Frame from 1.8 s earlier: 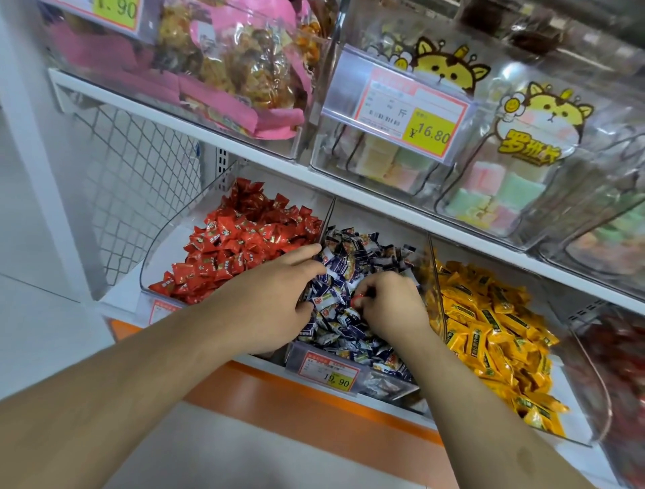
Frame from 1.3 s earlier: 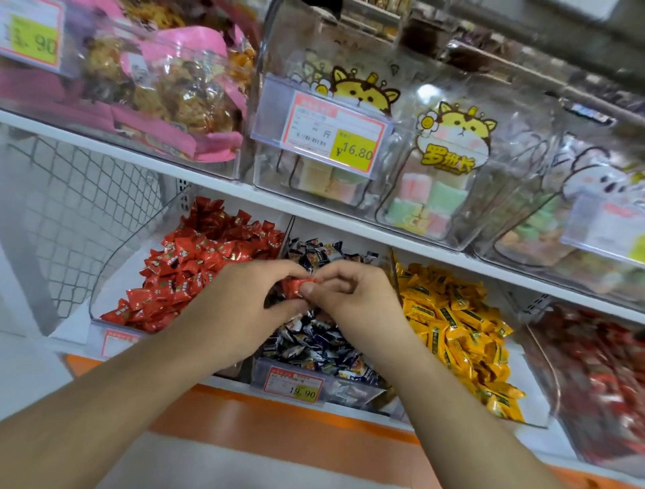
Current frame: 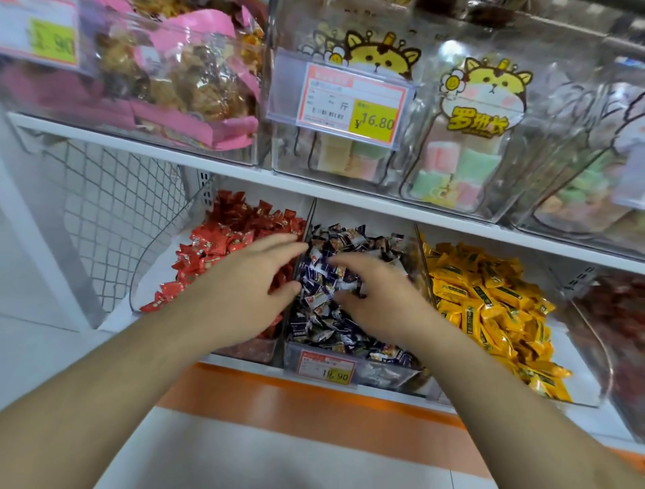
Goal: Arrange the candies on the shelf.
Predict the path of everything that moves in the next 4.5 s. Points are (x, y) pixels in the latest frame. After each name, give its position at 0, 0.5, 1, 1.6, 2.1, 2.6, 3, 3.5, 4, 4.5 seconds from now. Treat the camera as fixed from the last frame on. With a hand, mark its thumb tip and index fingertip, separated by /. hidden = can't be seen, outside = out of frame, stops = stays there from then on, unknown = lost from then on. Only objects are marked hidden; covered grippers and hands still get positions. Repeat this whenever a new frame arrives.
red wrapped candy: hidden hidden hidden hidden (337, 291) (322, 277) hidden hidden hidden hidden
left hand: (304, 281)/(314, 233) (306, 297)/(318, 253) (304, 298)/(314, 253) (302, 295)/(313, 254) (304, 295)/(314, 258) (329, 284)/(324, 269) (250, 252)/(248, 214) (304, 289)/(317, 241) (303, 288)/(313, 244) (301, 288)/(313, 247)
right hand: (336, 293)/(326, 255) (338, 320)/(341, 320) (354, 298)/(334, 286) (319, 301)/(317, 306) (355, 277)/(349, 289) (338, 268)/(332, 276) (369, 277)/(363, 259) (315, 323)/(316, 301) (361, 280)/(353, 279) (311, 332)/(307, 311)

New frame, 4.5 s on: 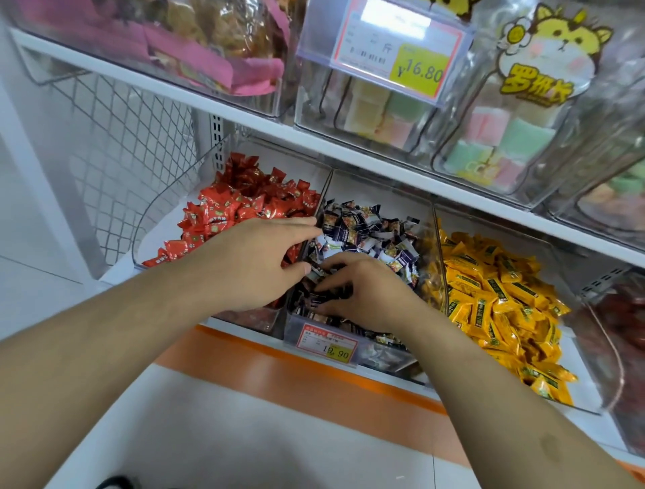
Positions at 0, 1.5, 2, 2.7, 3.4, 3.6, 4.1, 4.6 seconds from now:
yellow wrapped candy: hidden hidden hidden hidden hidden (335, 314) (358, 254) (417, 294)
left hand: (310, 260)/(327, 218) (308, 258)/(323, 219) (308, 259)/(324, 222) (311, 259)/(325, 221) (311, 260)/(328, 227) (311, 260)/(328, 227) (368, 280)/(373, 247) (417, 312)/(418, 264)
right hand: (315, 307)/(313, 285) (344, 282)/(342, 265) (324, 316)/(316, 303) (342, 291)/(330, 277) (330, 326)/(328, 324) (340, 313)/(338, 310) (372, 252)/(368, 251) (422, 305)/(436, 294)

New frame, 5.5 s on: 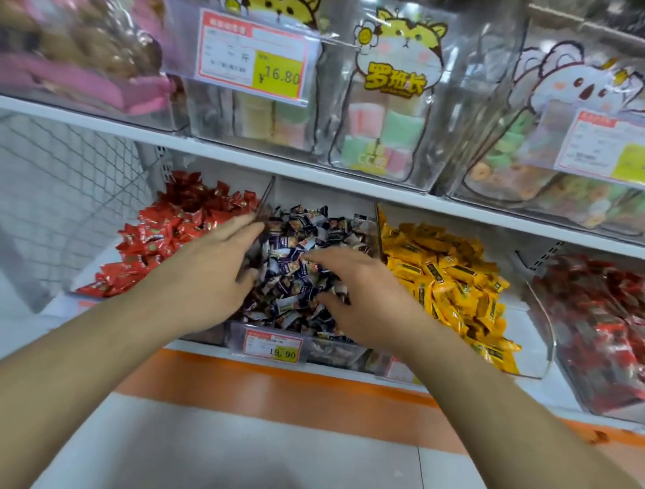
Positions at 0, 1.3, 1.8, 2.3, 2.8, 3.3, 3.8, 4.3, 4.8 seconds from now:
red wrapped candy: hidden hidden (285, 318) (285, 318) (285, 318) (290, 321) (274, 266) (185, 221) hidden
left hand: (257, 265)/(263, 210) (247, 265)/(257, 249) (244, 266)/(257, 251) (244, 269)/(259, 244) (245, 271)/(258, 246) (245, 268)/(257, 248) (281, 275)/(280, 249) (187, 219)/(193, 205) (243, 275)/(269, 248)
right hand: (319, 291)/(306, 245) (286, 311)/(267, 306) (309, 316)/(288, 277) (287, 308)/(261, 301) (308, 312)/(286, 304) (304, 311)/(298, 313) (289, 263)/(286, 261) (302, 257)/(286, 253) (320, 303)/(297, 300)

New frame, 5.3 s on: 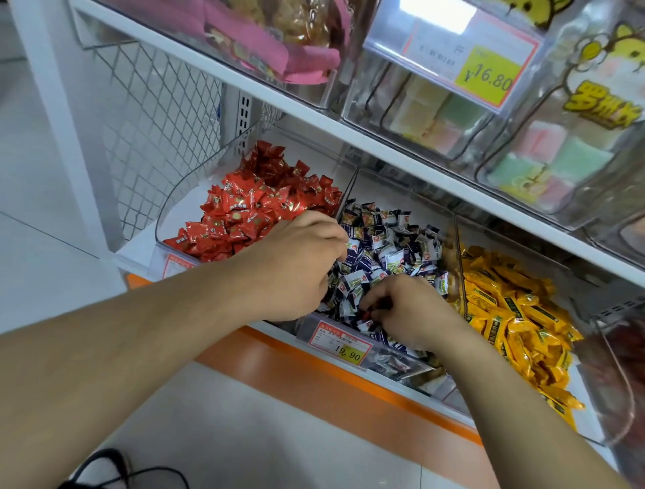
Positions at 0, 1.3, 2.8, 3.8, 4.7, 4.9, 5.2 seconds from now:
red wrapped candy: (366, 316) (347, 224) hidden hidden hidden hidden hidden
navy and white wrapped candy: hidden hidden hidden hidden (369, 299) (402, 225) hidden
left hand: (327, 266)/(351, 250) (362, 236)/(364, 225) (324, 272)/(348, 245) (323, 272)/(348, 246) (326, 273)/(350, 258) stops
right hand: (381, 311)/(360, 308) (386, 247)/(379, 246) (370, 321)/(358, 275) (394, 299)/(371, 311) (372, 299)/(369, 294) (406, 227)/(404, 219) (404, 244)/(397, 217)

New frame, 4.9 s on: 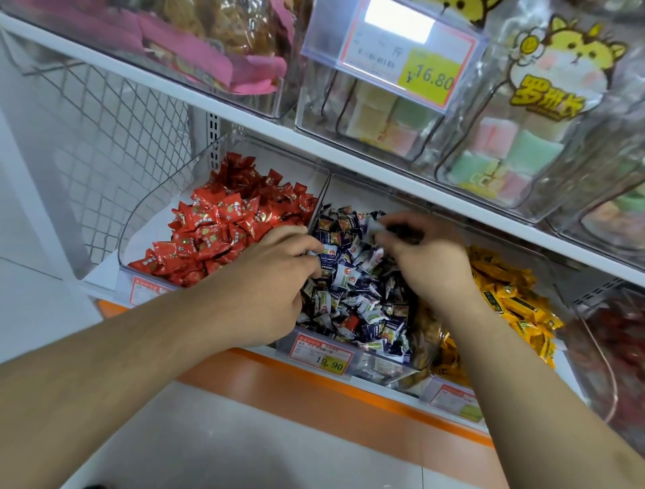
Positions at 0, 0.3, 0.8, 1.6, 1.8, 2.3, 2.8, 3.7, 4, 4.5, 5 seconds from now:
red wrapped candy: (351, 323) (351, 323) (351, 323) (333, 276) (296, 222) hidden hidden hidden hidden hidden hidden
left hand: (301, 283)/(327, 267) (301, 282)/(325, 270) (298, 284)/(325, 272) (342, 289)/(353, 266) (291, 224)/(300, 210) (308, 283)/(333, 239) (305, 281)/(325, 254) (305, 281)/(328, 256) (305, 279)/(331, 256) (305, 282)/(325, 264) (304, 281)/(326, 263)
right hand: (379, 229)/(377, 221) (379, 246)/(371, 220) (364, 324)/(337, 310) (344, 287)/(352, 248) (370, 268)/(370, 248) (356, 317)/(328, 271) (338, 325)/(318, 290) (386, 233)/(384, 217) (394, 261)/(385, 224) (318, 331)/(297, 287) (319, 333)/(297, 295)

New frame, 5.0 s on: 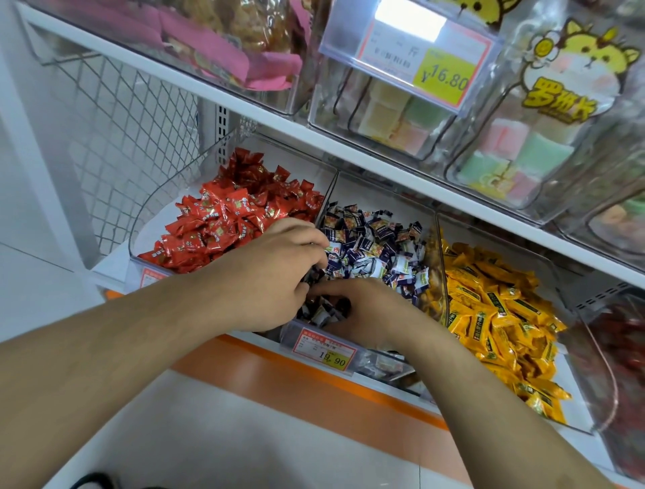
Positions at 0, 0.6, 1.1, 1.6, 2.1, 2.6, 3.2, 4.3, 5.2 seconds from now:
left hand: (311, 276)/(332, 259) (310, 276)/(332, 261) (309, 277)/(331, 263) (309, 276)/(329, 265) (306, 275)/(324, 269) (306, 277)/(326, 271) (304, 275)/(327, 276) stops
right hand: (324, 329)/(302, 290) (337, 295)/(339, 282) (386, 251)/(387, 220) (330, 331)/(316, 282) (348, 325)/(339, 313) (395, 235)/(389, 222) (340, 310)/(322, 295) (354, 309)/(337, 309) (345, 320)/(366, 332)

